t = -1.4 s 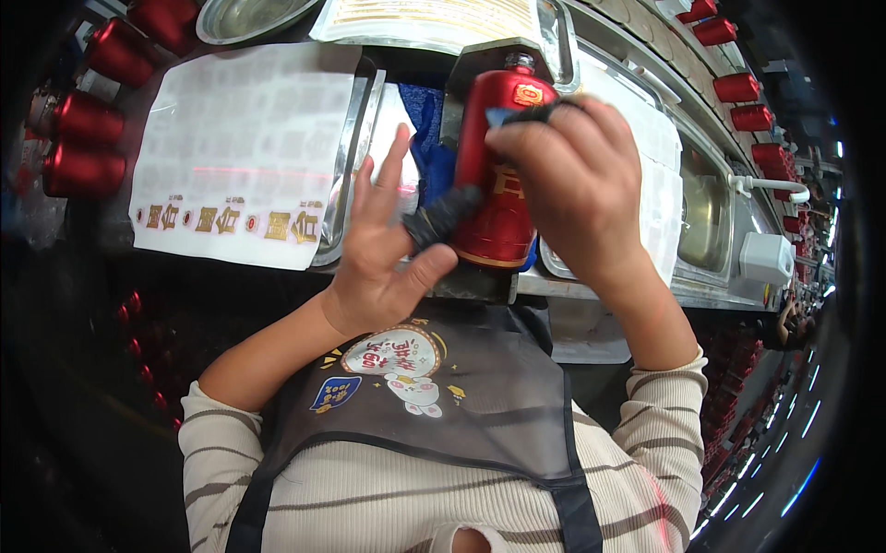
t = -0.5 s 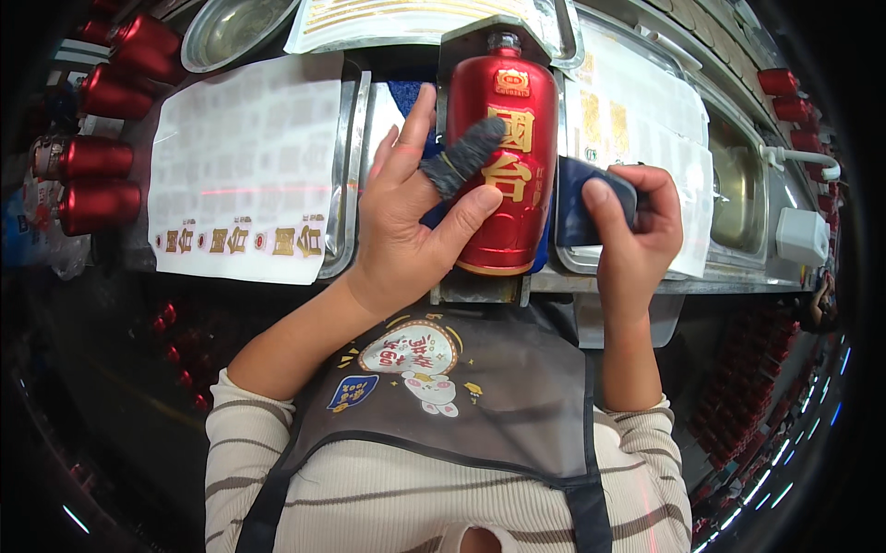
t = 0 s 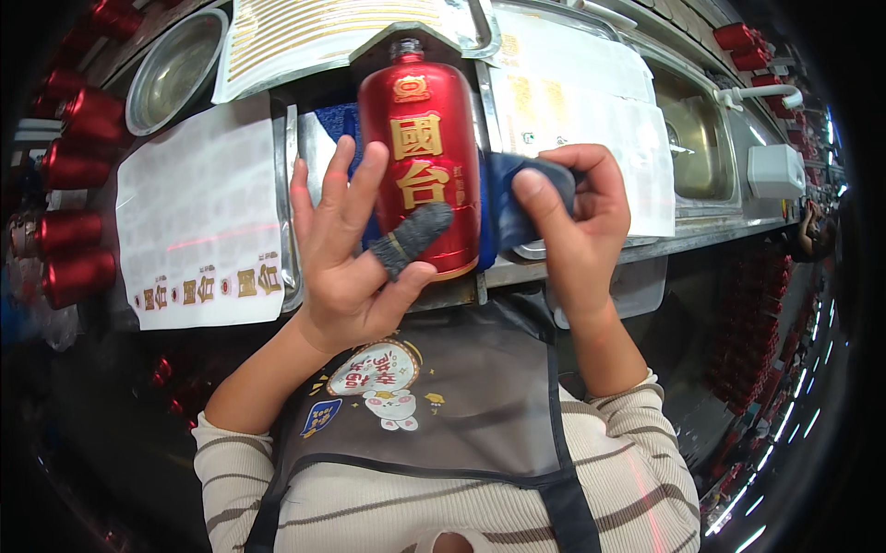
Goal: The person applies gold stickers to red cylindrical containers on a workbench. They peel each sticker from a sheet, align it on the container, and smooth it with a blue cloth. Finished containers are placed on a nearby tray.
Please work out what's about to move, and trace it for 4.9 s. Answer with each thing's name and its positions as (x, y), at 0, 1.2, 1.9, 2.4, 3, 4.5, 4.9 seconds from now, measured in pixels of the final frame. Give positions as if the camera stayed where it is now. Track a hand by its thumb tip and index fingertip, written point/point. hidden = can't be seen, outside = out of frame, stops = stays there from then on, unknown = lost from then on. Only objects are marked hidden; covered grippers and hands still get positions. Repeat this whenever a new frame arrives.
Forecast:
red bottle with gold lettering: (419, 163) (369, 164) stops
blue rubber scraper: (526, 198) (686, 191) hidden hidden (506, 291) (495, 293) (495, 290)
gold strip sticker with green emblem: hidden (631, 143) (556, 170) (385, 243) (395, 228) stops
left hand: (422, 258)/(421, 212) (367, 206)/(355, 208) (625, 167)/(612, 45) (305, 272)/(302, 222) (306, 236)/(299, 229) (304, 227)/(301, 221) (314, 222)/(310, 220)
right hand: (523, 178)/(540, 160) (670, 162)/(674, 170) (687, 160)/(675, 119) (457, 232)/(477, 228) (465, 213)/(484, 216) (459, 210)/(477, 218) (458, 208)/(475, 218)

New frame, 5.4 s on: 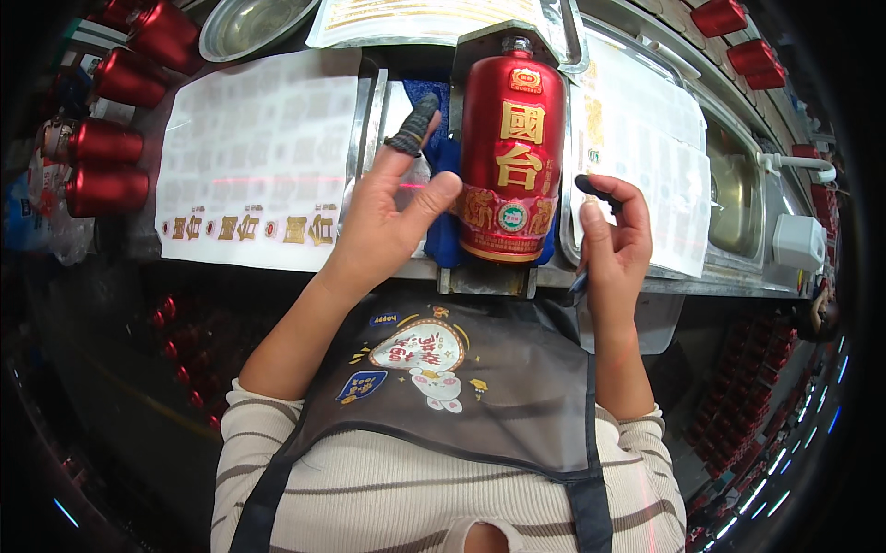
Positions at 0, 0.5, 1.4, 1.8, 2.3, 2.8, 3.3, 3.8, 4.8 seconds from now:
blue rubber scraper: (579, 281) (559, 289) (549, 289) (544, 289) (554, 286) (571, 282) hidden hidden (611, 242)
left hand: (455, 181)/(433, 117) (489, 222)/(458, 126) (506, 215)/(471, 123) (501, 218)/(467, 126) (500, 209)/(468, 134) (507, 209)/(473, 142) (484, 227)/(469, 146) (495, 236)/(472, 152) (510, 220)/(489, 163)
right hand: (582, 209)/(590, 183) (529, 223)/(561, 169) (543, 206)/(555, 167) (522, 211)/(555, 172) (531, 205)/(559, 171) (557, 205)/(568, 173) (540, 233)/(563, 185) (550, 234)/(564, 188) (624, 220)/(625, 198)

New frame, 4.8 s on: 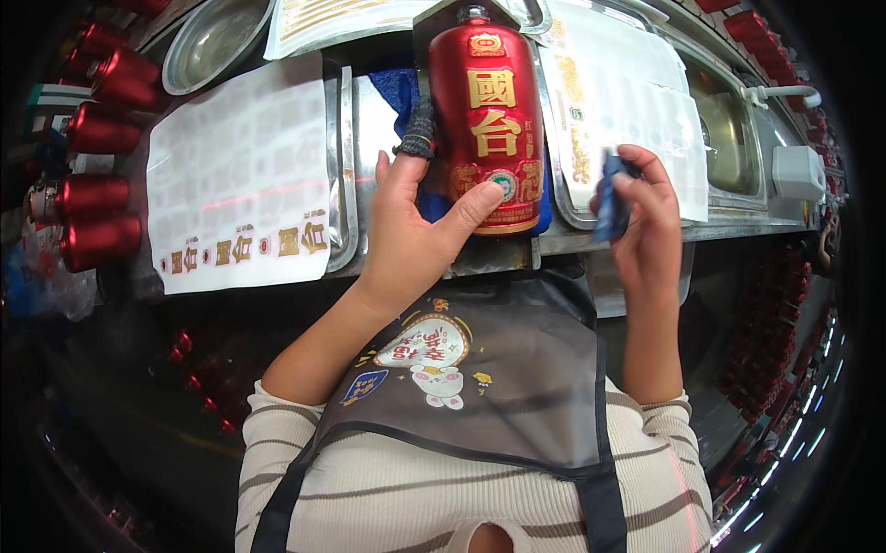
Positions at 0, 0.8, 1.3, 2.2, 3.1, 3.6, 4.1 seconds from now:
blue rubber scraper: (611, 198) (588, 178) (537, 194) (547, 312) (567, 199) (599, 180) (585, 189)
gold strip sticker with green emblem: (498, 184) (507, 182) (495, 174) (520, 180) stops
left hand: (496, 191)/(464, 139) (508, 236)/(477, 197) (482, 264)/(450, 249) (517, 218)/(498, 134) (516, 186)/(477, 116) (509, 167)/(460, 91) (509, 175)/(466, 105)
right hand: (618, 171)/(615, 149) (583, 157)/(598, 147) (532, 231)/(512, 214) (547, 303)/(501, 273) (554, 204)/(576, 171) (586, 187)/(615, 153) (572, 193)/(591, 164)

